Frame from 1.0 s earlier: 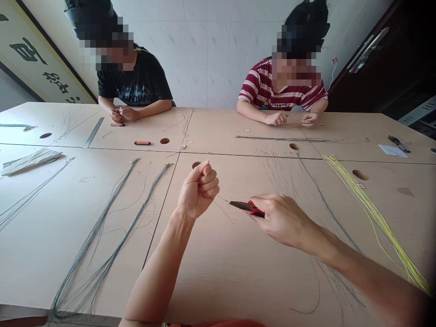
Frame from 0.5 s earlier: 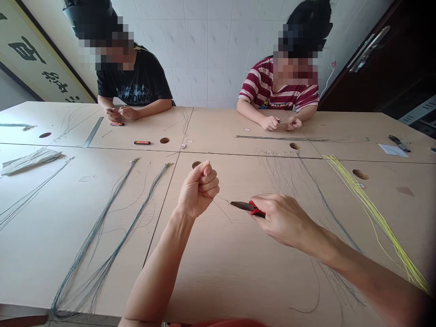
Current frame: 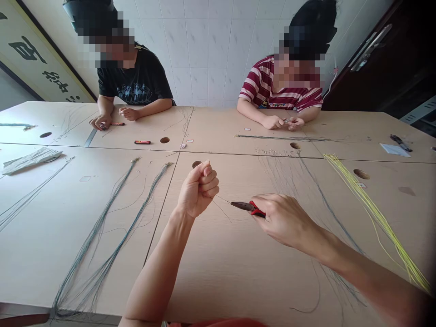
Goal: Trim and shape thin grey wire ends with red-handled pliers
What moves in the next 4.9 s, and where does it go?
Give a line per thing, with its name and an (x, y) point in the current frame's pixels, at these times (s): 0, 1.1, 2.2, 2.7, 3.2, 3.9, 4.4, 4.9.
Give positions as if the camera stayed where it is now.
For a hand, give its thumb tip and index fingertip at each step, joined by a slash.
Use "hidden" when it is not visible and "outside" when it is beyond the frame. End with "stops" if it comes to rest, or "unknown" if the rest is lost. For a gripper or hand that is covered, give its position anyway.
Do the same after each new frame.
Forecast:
red-handled pliers: (251, 208) (252, 192) (254, 186) (257, 183) (255, 185) (248, 194) (257, 188) (252, 190)
thin grey wire: (221, 199) (207, 182) (222, 180) (228, 177) (223, 182) (226, 187) (228, 191) (229, 194)
left hand: (209, 161)/(204, 176) (184, 170)/(188, 180) (198, 249)/(207, 235) unknown
right hand: (258, 210)/(266, 216) (246, 195)/(262, 203) (248, 190)/(264, 197) (249, 184)/(262, 193) (247, 188)/(263, 196) (238, 199)/(256, 206) (239, 192)/(242, 197) (233, 194)/(238, 202)

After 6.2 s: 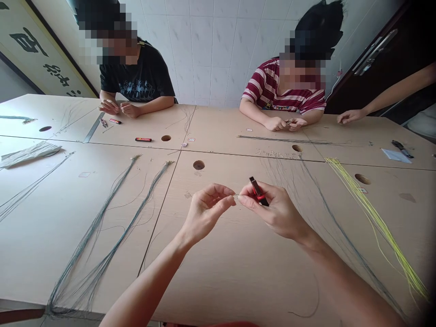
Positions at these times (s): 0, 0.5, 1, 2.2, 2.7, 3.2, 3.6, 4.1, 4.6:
red-handled pliers: (260, 193) (259, 193) (257, 196) (259, 199) stops
left hand: (235, 197)/(233, 198) (234, 196)/(234, 198) (235, 195)/(234, 203) (235, 200)/(234, 204) (235, 200)/(235, 204) (237, 201)/(238, 203) (222, 190)/(227, 186) (236, 202)/(237, 198) (236, 204)/(236, 202)

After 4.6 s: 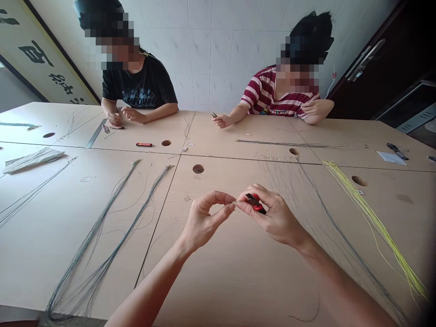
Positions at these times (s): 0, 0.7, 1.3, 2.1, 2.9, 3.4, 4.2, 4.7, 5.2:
red-handled pliers: (255, 203) (257, 203) (257, 203) (264, 199) (258, 204) (258, 205) (258, 205) (253, 215) (261, 210)
thin grey wire: (234, 203) (234, 202) (238, 202) (236, 200) (236, 204) (237, 205) (227, 197) (224, 211) (202, 204)
left hand: (235, 206)/(235, 204) (233, 202)/(233, 206) (237, 206)/(237, 208) (232, 201)/(232, 208) (237, 203)/(233, 211) (238, 204)/(234, 212) (200, 177)/(198, 183) (215, 178)/(215, 185) (183, 166)/(185, 169)
right hand: (238, 203)/(242, 208) (237, 206)/(241, 206) (242, 203)/(245, 210) (249, 197)/(253, 206) (253, 198)/(255, 206) (253, 200)/(258, 208) (259, 199)/(257, 207) (255, 207)/(254, 215) (259, 208)/(257, 214)

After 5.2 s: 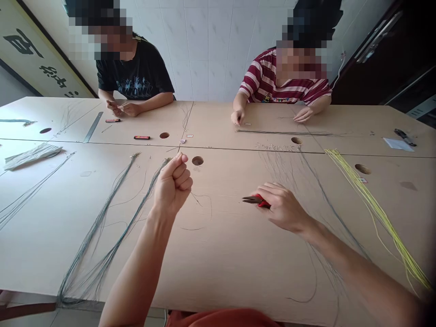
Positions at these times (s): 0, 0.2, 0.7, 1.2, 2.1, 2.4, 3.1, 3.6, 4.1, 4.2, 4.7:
red-handled pliers: (259, 200) (250, 195) (230, 203) (243, 200) (242, 196) (246, 197) (244, 201) (246, 201) (255, 196) (255, 195) (246, 205)
thin grey wire: (200, 195) (208, 198) (209, 199) (211, 191) (223, 197) (220, 200) (223, 202) (210, 198) (217, 199) (218, 198) (218, 205)
left hand: (179, 157)/(180, 161) (185, 161)/(184, 162) (191, 159)/(190, 162) (183, 156)/(184, 165) (225, 197)/(222, 209) (221, 197)/(219, 206) (223, 200)/(218, 212) (189, 171)/(198, 161) (207, 203)/(215, 181) (216, 204)/(220, 195) (199, 172)/(186, 189)
right hand: (257, 198)/(256, 204) (237, 195)/(239, 201) (212, 205)/(213, 203) (227, 201)/(232, 210) (228, 195)/(235, 205) (239, 196)/(238, 198) (241, 198)/(239, 204) (249, 197)/(244, 202) (256, 194)/(251, 199) (258, 193)/(250, 198) (250, 201)/(249, 208)

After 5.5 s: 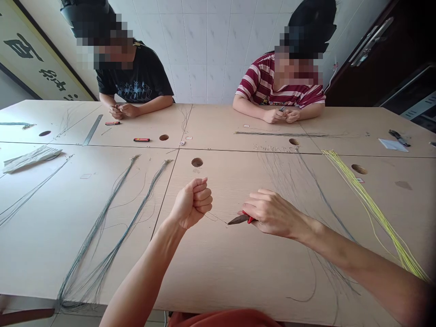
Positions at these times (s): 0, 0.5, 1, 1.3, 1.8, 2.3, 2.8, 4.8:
red-handled pliers: (245, 217) (245, 218) (257, 198) (254, 192) (250, 190) (252, 176) (248, 178) (263, 143)
thin grey wire: (217, 217) (217, 217) (225, 195) (223, 193) (232, 189) (229, 186) (235, 182) (280, 198)
left hand: (206, 179)/(190, 192) (207, 177)/(191, 191) (174, 176)/(176, 174) (178, 170)/(179, 173) (230, 187)/(233, 189) (230, 181)/(232, 187) (236, 182)/(236, 189) unknown
right hand: (252, 209)/(253, 218) (249, 207)/(252, 217) (264, 194)/(264, 202) (259, 191)/(261, 197) (251, 189)/(255, 195) (238, 179)/(236, 178) (234, 172)/(236, 178) (258, 143)/(261, 142)

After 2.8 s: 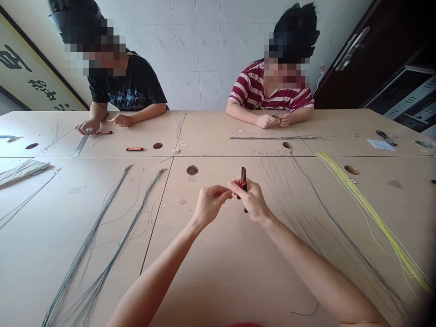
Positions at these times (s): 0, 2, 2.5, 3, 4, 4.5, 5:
red-handled pliers: (244, 187) (258, 147) (269, 143) hidden hidden hidden (173, 166)
thin grey wire: (231, 192) (278, 203) hidden hidden hidden hidden hidden
thin grey wire: hidden hidden hidden (108, 208) (142, 188) (144, 184) (146, 180)
right hand: (229, 181)/(232, 187) (253, 148)/(256, 147) (261, 142)/(263, 140) unknown

